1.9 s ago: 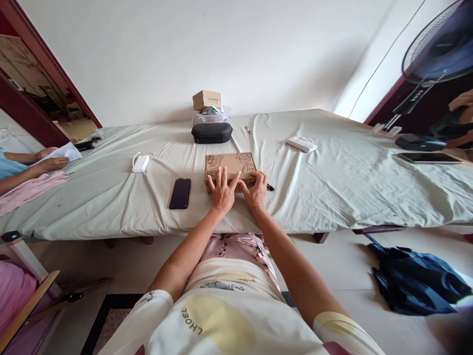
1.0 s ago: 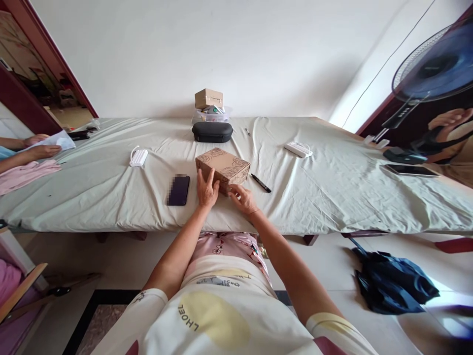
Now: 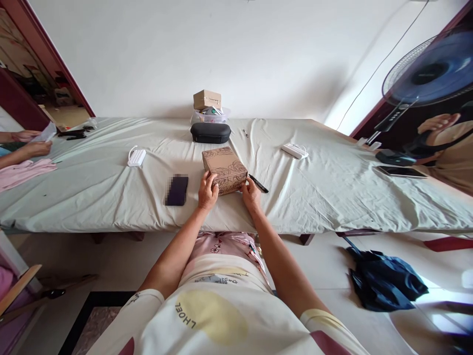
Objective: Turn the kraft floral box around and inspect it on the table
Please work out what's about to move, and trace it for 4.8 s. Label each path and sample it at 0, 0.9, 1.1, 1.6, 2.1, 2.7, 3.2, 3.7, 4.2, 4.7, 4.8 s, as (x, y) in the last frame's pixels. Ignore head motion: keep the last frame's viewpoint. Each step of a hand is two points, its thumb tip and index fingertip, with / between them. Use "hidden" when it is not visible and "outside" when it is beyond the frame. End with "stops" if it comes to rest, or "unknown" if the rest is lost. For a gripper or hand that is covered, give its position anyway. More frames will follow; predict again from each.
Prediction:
left hand: (216, 183)/(216, 175) (214, 184)/(213, 184) (213, 186)/(213, 188) (213, 185)/(213, 188) (219, 183)/(203, 171) (223, 187)/(205, 170) (213, 182)/(208, 169) (194, 178)/(202, 167) (202, 176)/(200, 169) (204, 177)/(193, 170) (209, 179)/(195, 169)
right hand: (242, 181)/(243, 177) (244, 181)/(247, 174) (237, 184)/(239, 181) (236, 187)/(238, 188) (229, 190)/(229, 191) (224, 194)/(225, 194) (251, 180)/(257, 176) (253, 181)/(252, 177) (248, 183)/(248, 176) (239, 186)/(240, 179) (237, 189)/(236, 180)

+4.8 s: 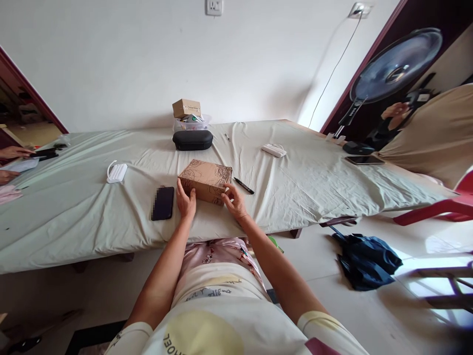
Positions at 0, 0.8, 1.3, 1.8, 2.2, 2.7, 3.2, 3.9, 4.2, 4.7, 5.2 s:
left hand: (194, 187)/(179, 179) (199, 191)/(199, 183) (204, 192)/(197, 182) (204, 194)/(204, 187) (195, 190)/(197, 185) (192, 189)/(188, 182) (199, 190)/(186, 184) (205, 181)/(205, 171) (212, 183)/(216, 172) (198, 187)/(190, 174) (199, 189)/(186, 175)
right hand: (222, 194)/(221, 185) (234, 186)/(233, 182) (213, 205)/(207, 196) (222, 193)/(221, 181) (235, 189)/(235, 184) (230, 195)/(231, 185) (233, 190)/(235, 180) (232, 170)/(231, 172) (220, 171)/(224, 171) (232, 181)/(232, 183) (232, 187)/(232, 184)

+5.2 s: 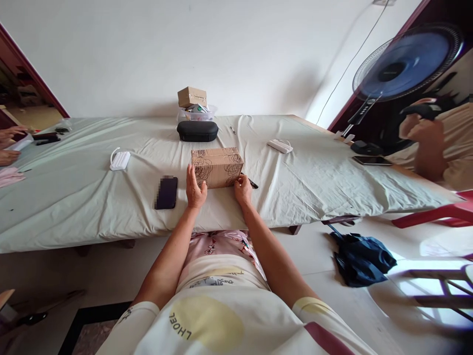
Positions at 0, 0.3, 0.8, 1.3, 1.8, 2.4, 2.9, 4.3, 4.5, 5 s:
left hand: (204, 180)/(191, 165) (202, 185)/(190, 170) (200, 178)/(191, 169) (215, 185)/(217, 174) (210, 185)/(213, 172) (204, 186)/(197, 179) (206, 184)/(192, 173) (197, 178)/(191, 172) (200, 183)/(193, 176) (202, 185)/(193, 176)
right hand: (237, 180)/(236, 177) (236, 183)/(236, 176) (242, 177)/(246, 170) (226, 182)/(223, 172) (235, 183)/(233, 169) (234, 186)/(238, 174) (229, 182)/(244, 169) (238, 180)/(239, 176) (231, 185)/(236, 174) (228, 187)/(238, 173)

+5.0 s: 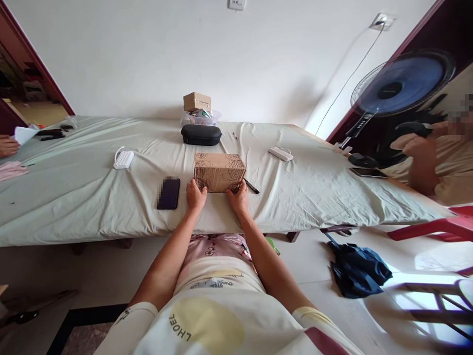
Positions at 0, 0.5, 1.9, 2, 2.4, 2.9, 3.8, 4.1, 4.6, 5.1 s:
left hand: (203, 188)/(195, 179) (209, 189)/(193, 176) (212, 185)/(207, 173) (220, 189)/(214, 175) (221, 190)/(218, 178) (210, 186)/(211, 177) (215, 193)/(200, 174) (215, 192)/(200, 172) (212, 190)/(198, 172) (212, 187)/(203, 171)
right hand: (229, 191)/(239, 178) (227, 190)/(240, 176) (232, 187)/(230, 184) (230, 188)/(225, 185) (223, 192)/(217, 186) (240, 185)/(240, 179) (222, 192)/(237, 178) (225, 193)/(235, 177) (233, 194)/(232, 181) (233, 194)/(232, 183)

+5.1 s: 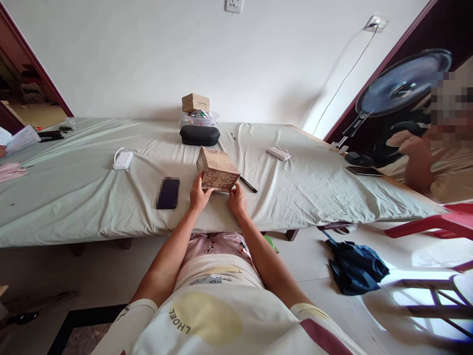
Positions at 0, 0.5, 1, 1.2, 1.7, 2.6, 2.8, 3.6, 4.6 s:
left hand: (211, 187)/(202, 170) (213, 184)/(208, 175) (221, 191)/(224, 183) (221, 188)/(226, 179) (226, 187)/(231, 176) (198, 180)/(197, 167) (197, 181)/(193, 166) (201, 184)/(192, 168) (199, 186)/(188, 175)
right hand: (232, 193)/(231, 182) (232, 192)/(237, 180) (233, 186)/(232, 184) (234, 186)/(238, 176) (229, 188)/(231, 175) (229, 188)/(230, 172) (229, 188)/(230, 171) (229, 190)/(234, 171) (227, 190)/(235, 174)

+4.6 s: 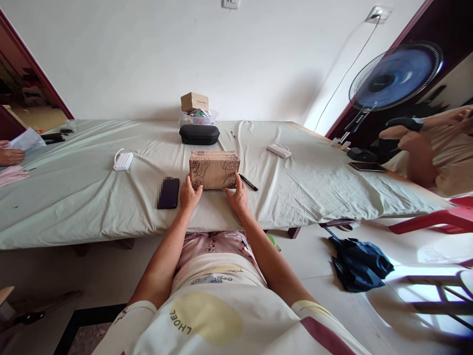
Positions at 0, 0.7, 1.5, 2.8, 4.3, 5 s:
left hand: (200, 185)/(188, 175) (212, 185)/(188, 172) (198, 180)/(190, 174) (215, 188)/(206, 174) (198, 181)/(195, 175) (203, 185)/(201, 183)
right hand: (227, 188)/(235, 173) (224, 186)/(237, 172) (242, 183)/(239, 177) (217, 194)/(214, 184) (230, 184)/(229, 180) (231, 183)/(233, 180)

